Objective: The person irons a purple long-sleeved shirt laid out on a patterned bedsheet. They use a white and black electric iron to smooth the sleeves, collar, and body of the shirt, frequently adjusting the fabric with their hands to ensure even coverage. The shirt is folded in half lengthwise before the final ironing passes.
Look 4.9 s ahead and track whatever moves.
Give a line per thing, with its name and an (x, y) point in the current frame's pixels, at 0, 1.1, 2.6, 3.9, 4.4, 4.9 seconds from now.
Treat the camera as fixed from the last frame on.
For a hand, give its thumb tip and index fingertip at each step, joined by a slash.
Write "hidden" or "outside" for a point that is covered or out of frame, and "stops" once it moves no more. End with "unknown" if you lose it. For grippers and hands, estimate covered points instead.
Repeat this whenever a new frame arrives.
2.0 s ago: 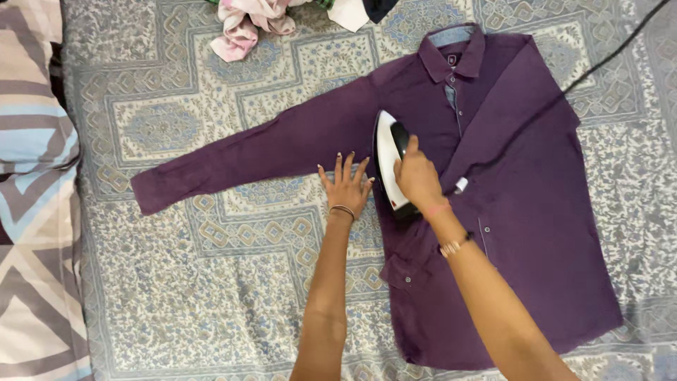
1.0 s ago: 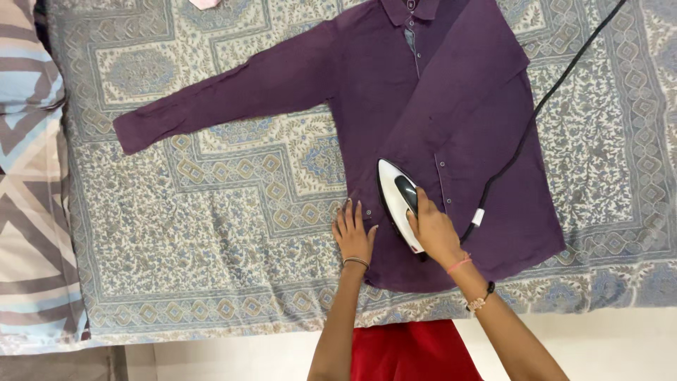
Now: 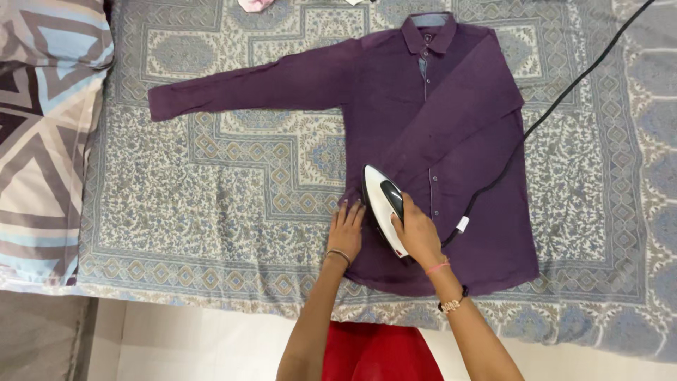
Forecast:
white and black electric iron: (387, 210) (390, 117) (497, 62) (466, 42) (470, 88) (481, 132)
left hand: (358, 229)/(361, 205) (365, 175)/(363, 165) (459, 81)/(460, 58) (439, 80)/(433, 57) (443, 110)/(442, 89) (449, 133)/(447, 111)
right hand: (394, 215)/(405, 192) (397, 122)/(415, 106) (503, 65)/(524, 46) (470, 45)/(487, 25) (474, 96)/(492, 78) (488, 143)/(505, 125)

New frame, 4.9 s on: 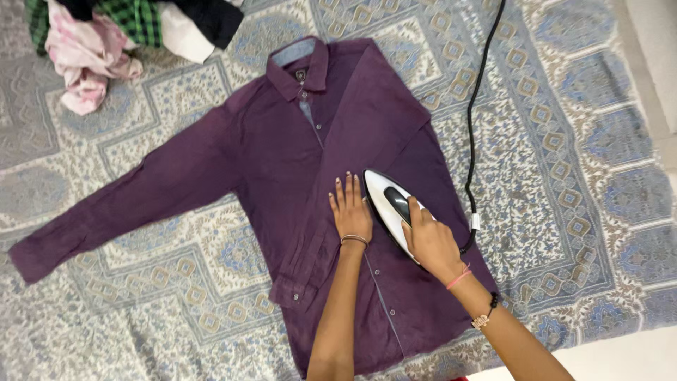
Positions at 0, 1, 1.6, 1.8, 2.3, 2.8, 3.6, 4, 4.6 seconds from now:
white and black electric iron: (394, 210) (434, 207) (402, 265) (426, 311) (445, 320) (494, 280) (519, 296) (616, 224) (617, 219)
left hand: (366, 198)/(355, 175) (390, 248)/(375, 222) (393, 299)/(378, 273) (399, 312)/(384, 285) (426, 335)/(411, 308) (430, 330)/(429, 301) (511, 319)/(494, 306) (672, 265)/(638, 248) (669, 270)/(643, 242)
right hand: (404, 221)/(416, 193) (440, 213)/(460, 190) (412, 280)/(423, 253) (437, 328)/(447, 300) (458, 336)/(467, 307) (507, 290)/(526, 267) (537, 307)/(547, 289) (641, 256)/(642, 241) (653, 245)/(642, 235)

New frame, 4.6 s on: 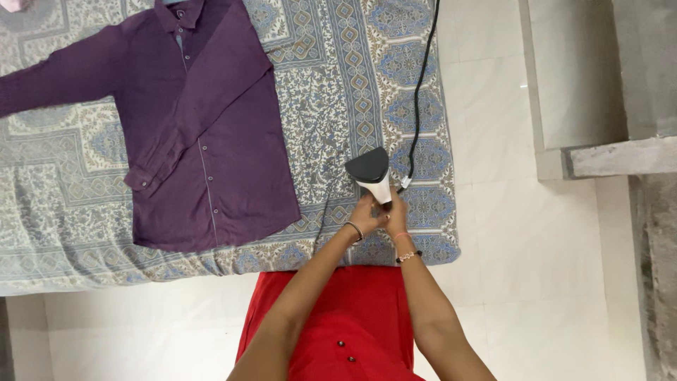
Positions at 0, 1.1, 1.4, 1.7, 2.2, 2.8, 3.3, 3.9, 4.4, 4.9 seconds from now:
white and black electric iron: (371, 176) (325, 174) stops
purple long-sleeved shirt: (199, 125) (199, 125) (199, 125) (199, 125) (183, 115) (209, 96) (233, 98) (232, 92) (225, 106) (220, 102)
left hand: (387, 218)/(381, 196) (224, 125)/(219, 116) (227, 79)/(219, 70) (228, 50)/(215, 48) (232, 35)/(227, 34) (267, 12)/(265, 9) (285, 56)/(281, 40) (235, 192)/(233, 167) (174, 195)/(153, 189) (174, 198)/(174, 200)
right hand: (382, 197)/(383, 190) (222, 127)/(214, 117) (231, 99)/(234, 84) (235, 85)/(244, 78) (244, 119)/(255, 127) (288, 113)/(292, 119) (305, 117)/(310, 124) (310, 187)/(317, 189) (311, 199)/(321, 204) (238, 207)/(233, 196)

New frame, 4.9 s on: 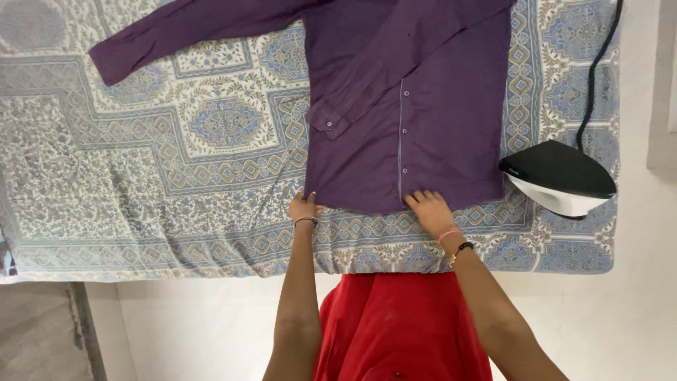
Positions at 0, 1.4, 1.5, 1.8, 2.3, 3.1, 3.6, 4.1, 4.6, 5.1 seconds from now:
purple long-sleeved shirt: (404, 85) (405, 92) (402, 92) (394, 73) (394, 73) (394, 73) outside (323, 19) (347, 35) (363, 51)
left hand: (313, 192)/(311, 193) (411, 225)/(423, 199) (413, 232)/(425, 206) (405, 230)/(407, 199) (332, 198)/(322, 167) (141, 66)/(114, 34) (109, 43)/(94, 48) (122, 8)/(115, 3) (221, 30)/(208, 22) (349, 61)/(354, 58)
right hand: (416, 210)/(407, 196) (492, 196)/(496, 197) (497, 198)/(498, 200) (435, 211)/(442, 196) (351, 182)/(351, 157) (132, 48)/(108, 19) (161, 52)/(155, 17) outside outside (382, 56)/(381, 44)

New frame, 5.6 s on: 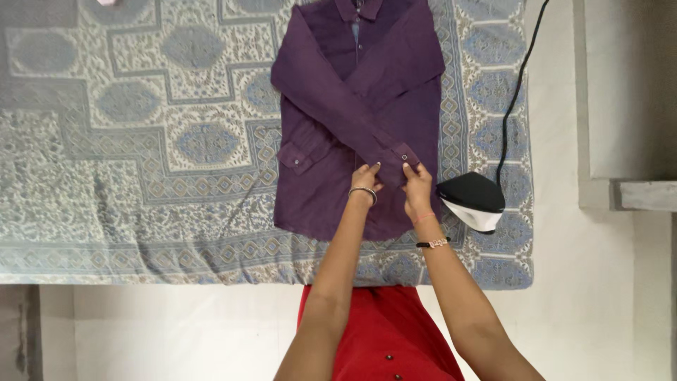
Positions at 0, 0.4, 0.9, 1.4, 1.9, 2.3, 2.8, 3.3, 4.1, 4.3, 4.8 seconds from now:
purple long-sleeved shirt: (358, 114) (373, 112) (373, 114) (381, 112) (376, 103) (367, 93) (366, 85) (371, 91) (367, 102) (370, 109) (378, 115)
left hand: (380, 163)/(378, 168) (404, 183)/(394, 179) (339, 143)/(334, 142) (309, 98)/(316, 110) (291, 83)/(300, 87) (296, 74)/(295, 80) (298, 81)/(293, 82) (292, 72)/(283, 67) (308, 86)/(303, 76) (378, 157)/(376, 152) (389, 165)/(388, 163)
right hand: (405, 164)/(402, 158) (427, 182)/(430, 174) (383, 144)/(386, 130) (332, 44)/(336, 34) (337, 28)/(339, 27) (331, 21)/(332, 20) (325, 12)/(329, 15) (343, 64)/(348, 65) (404, 149)/(408, 138) (413, 155)/(416, 157) (427, 164)/(431, 156)

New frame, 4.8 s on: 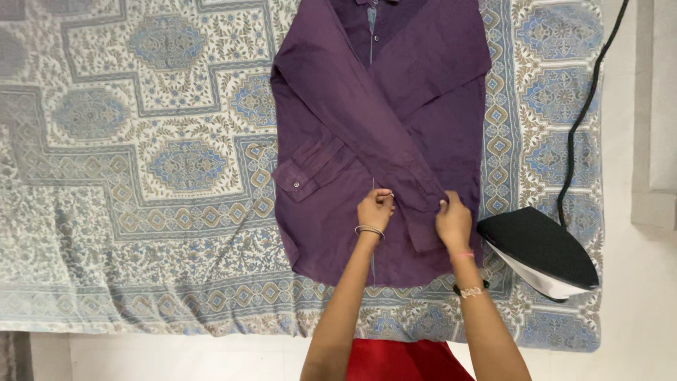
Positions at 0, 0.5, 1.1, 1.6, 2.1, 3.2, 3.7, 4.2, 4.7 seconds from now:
purple long-sleeved shirt: (379, 127) (371, 122) (373, 114) (366, 108) (349, 94) hidden (384, 125) stops
left hand: (389, 193)/(389, 190) (304, 184)/(295, 154) (291, 171)/(285, 168) (282, 193)/(272, 201) (295, 85)/(299, 84) (263, 34)/(258, 10) (260, 48)/(259, 30) (260, 45)/(260, 18) (332, 134)/(331, 106)
right hand: (437, 197)/(443, 186) (365, 197)/(368, 180) (316, 180)/(318, 189) (306, 186)/(315, 197) (324, 72)/(326, 66) unknown

